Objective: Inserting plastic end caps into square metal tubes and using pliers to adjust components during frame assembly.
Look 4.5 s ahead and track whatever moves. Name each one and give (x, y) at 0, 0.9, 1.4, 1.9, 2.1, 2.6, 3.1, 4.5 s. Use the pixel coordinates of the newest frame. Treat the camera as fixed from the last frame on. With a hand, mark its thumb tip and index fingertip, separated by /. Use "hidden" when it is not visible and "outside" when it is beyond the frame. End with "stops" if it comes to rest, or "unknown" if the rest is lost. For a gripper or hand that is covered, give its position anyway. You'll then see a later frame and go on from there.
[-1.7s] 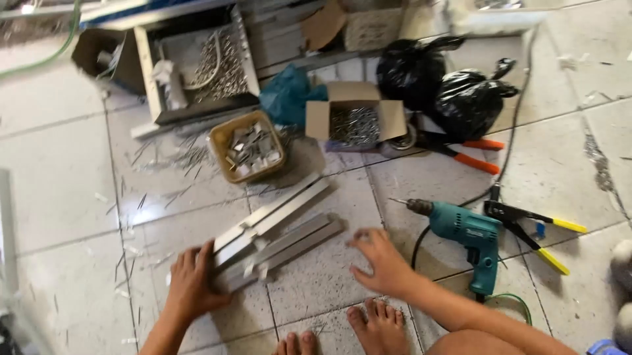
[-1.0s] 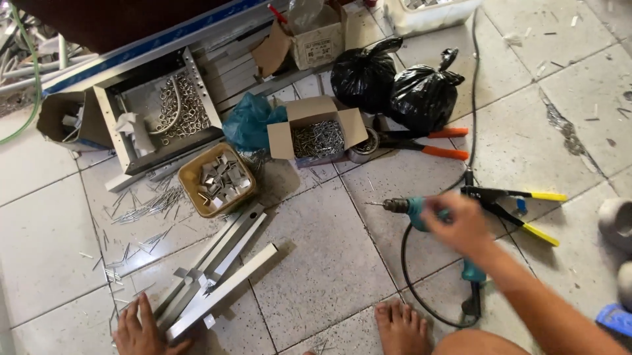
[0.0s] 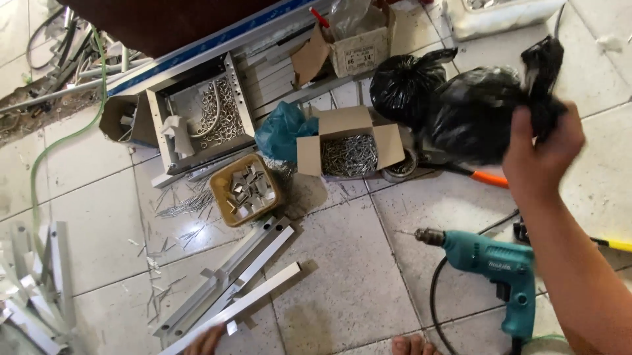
black plastic bag: (479, 113) (353, 257) (337, 265) (329, 267) (334, 264) (341, 227) (332, 210) (347, 208)
left hand: outside/(206, 321) (344, 304)/(345, 277) (338, 289)/(332, 296) (332, 299)/(326, 300) (331, 298)/(326, 298) (306, 249)/(316, 234) (314, 282)/(325, 243) (331, 227)/(332, 219)
right hand: (522, 112)/(535, 119) (358, 291)/(350, 274) (355, 273)/(351, 256) (358, 271)/(355, 261) (365, 280)/(356, 283) (367, 214)/(377, 218) (348, 235)/(346, 223) unknown

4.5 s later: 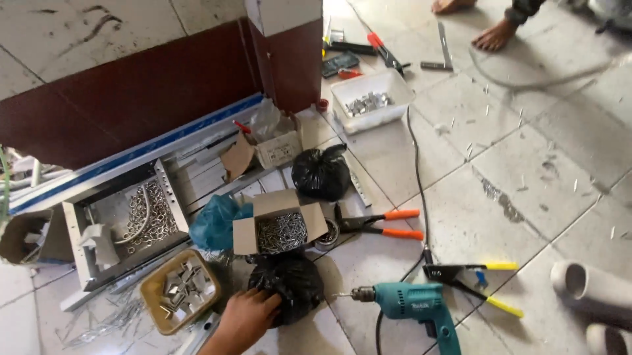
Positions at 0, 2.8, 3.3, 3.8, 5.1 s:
black plastic bag: (286, 286) (292, 267) (294, 270) (285, 283) (285, 283)
left hand: (275, 309)/(274, 301) (283, 294)/(277, 281) (275, 284)/(274, 281) (277, 345)/(280, 319) outside

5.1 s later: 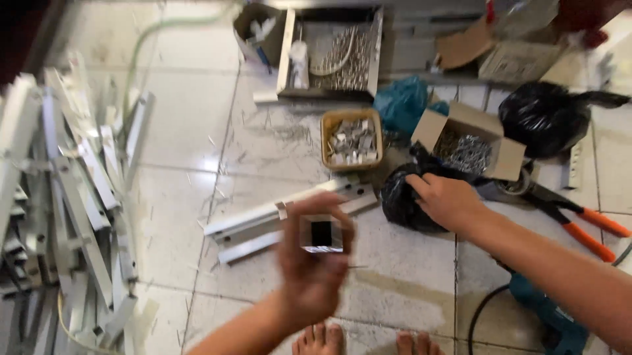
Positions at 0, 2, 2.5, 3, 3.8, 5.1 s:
red-handled pliers: hidden hidden hidden hidden (486, 270) (387, 208)
square aluminium tube with bracket: (322, 235) (376, 207) (371, 224) (356, 283) (320, 301) (281, 250)
black plastic end cap: hidden (380, 207) (382, 222) (391, 267) (369, 281) hidden
left hand: (346, 253)/(338, 207) (390, 214)/(392, 213) unknown
right hand: (422, 197)/(412, 178) outside unknown

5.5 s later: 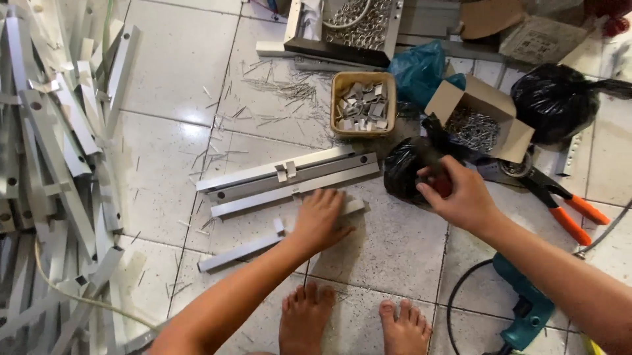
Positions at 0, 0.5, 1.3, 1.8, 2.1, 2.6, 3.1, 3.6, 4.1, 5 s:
red-handled pliers: (434, 170) (607, 209) (531, 239) (486, 242) (497, 236) (468, 267) (535, 192) (443, 212) (452, 191) (408, 173)
square aluminium tube with bracket: (279, 237) (429, 212) (430, 244) (405, 249) (400, 260) (400, 266) (372, 237) (212, 106) (254, 105) (254, 105)
square aluminium tube with bracket: (293, 179) (293, 179) (293, 179) (293, 179) (293, 179) (293, 179) (293, 179) (293, 179) (293, 179) (298, 142)
black plastic end cap: hidden (467, 218) (459, 259) (417, 273) (413, 276) (399, 259) (388, 245) (302, 90) hidden hidden
left hand: (345, 223)/(341, 198) (433, 245)/(433, 220) (450, 296)/(448, 257) (416, 287)/(421, 274) (437, 322)/(430, 285) (440, 307)/(426, 290) (390, 257)/(380, 236) (274, 101)/(267, 88) (292, 112)/(288, 105) (301, 160)/(300, 132)
right hand: (421, 188)/(431, 176) (481, 245)/(529, 225) (455, 299)/(475, 254) (525, 297)/(531, 267) (521, 293)/(523, 260) (512, 309)/(512, 283) (536, 244)/(527, 208) (452, 239)/(451, 219) (452, 211)/(454, 190) (422, 174)/(421, 167)

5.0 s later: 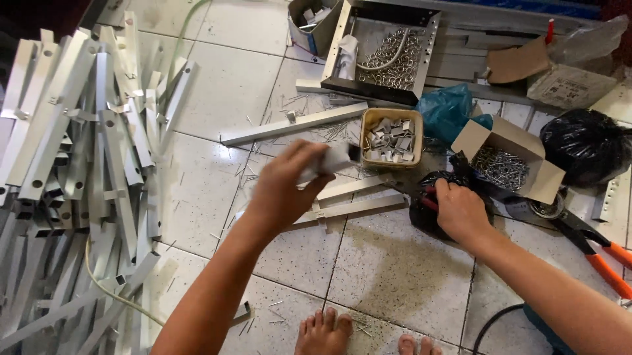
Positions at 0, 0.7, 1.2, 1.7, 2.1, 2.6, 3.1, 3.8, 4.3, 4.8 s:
red-handled pliers: (431, 200) (443, 203) (605, 206) outside (587, 310) (496, 294) (481, 295) (517, 288) (534, 301) (523, 309)
square aluminium tube with bracket: (331, 161) (397, 253) (440, 267) (429, 289) (449, 294) (435, 289) (419, 290) (426, 300) (398, 290) (418, 306)
black plastic end cap: hidden hidden (481, 253) (495, 277) (481, 305) hidden hidden (429, 316) (365, 308) hidden
left hand: (332, 177)/(334, 151) (414, 274)/(408, 246) (470, 280)/(477, 243) (484, 298)/(484, 261) (470, 316)/(465, 245) (450, 313)/(429, 230) (451, 320)/(425, 233) (441, 334)/(417, 245) (412, 334)/(414, 264) (414, 338)/(416, 322)
right hand: (445, 202)/(444, 195) (446, 213)/(452, 198) (500, 257)/(533, 232) (507, 293)/(560, 270) (504, 333)/(518, 286) (478, 324)/(451, 284) (505, 340)/(466, 290) (472, 337)/(470, 313) (461, 352)/(479, 315) outside/(549, 326)

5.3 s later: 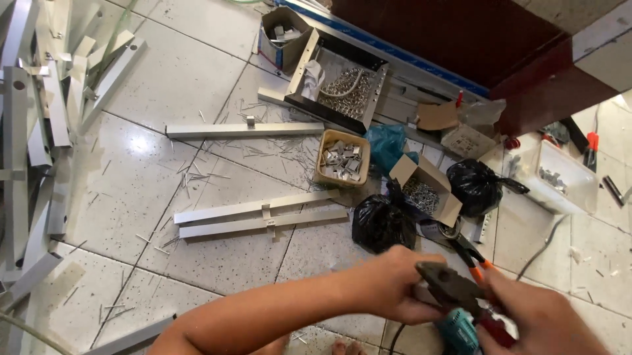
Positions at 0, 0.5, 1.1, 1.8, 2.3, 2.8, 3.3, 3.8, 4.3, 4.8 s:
red-handled pliers: (467, 298) (469, 300) (540, 278) (370, 215) (413, 219) (464, 284) (448, 279) (429, 304) (422, 297) (413, 301)
square aluminium tube with bracket: (425, 293) (434, 299) (374, 242) (252, 258) (276, 259) (351, 252) (336, 257) (365, 262) (342, 264) (342, 263)
black plastic end cap: hidden hidden (394, 234) (163, 261) hidden hidden hidden hidden hidden hidden
black plastic end cap: hidden hidden hidden hidden hidden (456, 254) (438, 254) (406, 269) hidden hidden
left hand: (438, 308)/(437, 290) (445, 314)/(450, 292) (397, 250)/(397, 234) (209, 272)/(200, 284) (354, 252)/(359, 237) (429, 276)/(451, 249) (422, 279)/(428, 256) (413, 282)/(404, 269) (406, 308)/(395, 281) (405, 305)/(396, 286)
right hand: (501, 330)/(479, 285) (501, 339)/(482, 282) (522, 306)/(532, 301) (382, 225)/(386, 214) (409, 233)/(416, 226) (494, 313)/(455, 254) (470, 304)/(448, 264) (452, 324)/(446, 287) (453, 324)/(449, 300) (451, 327)/(445, 304)

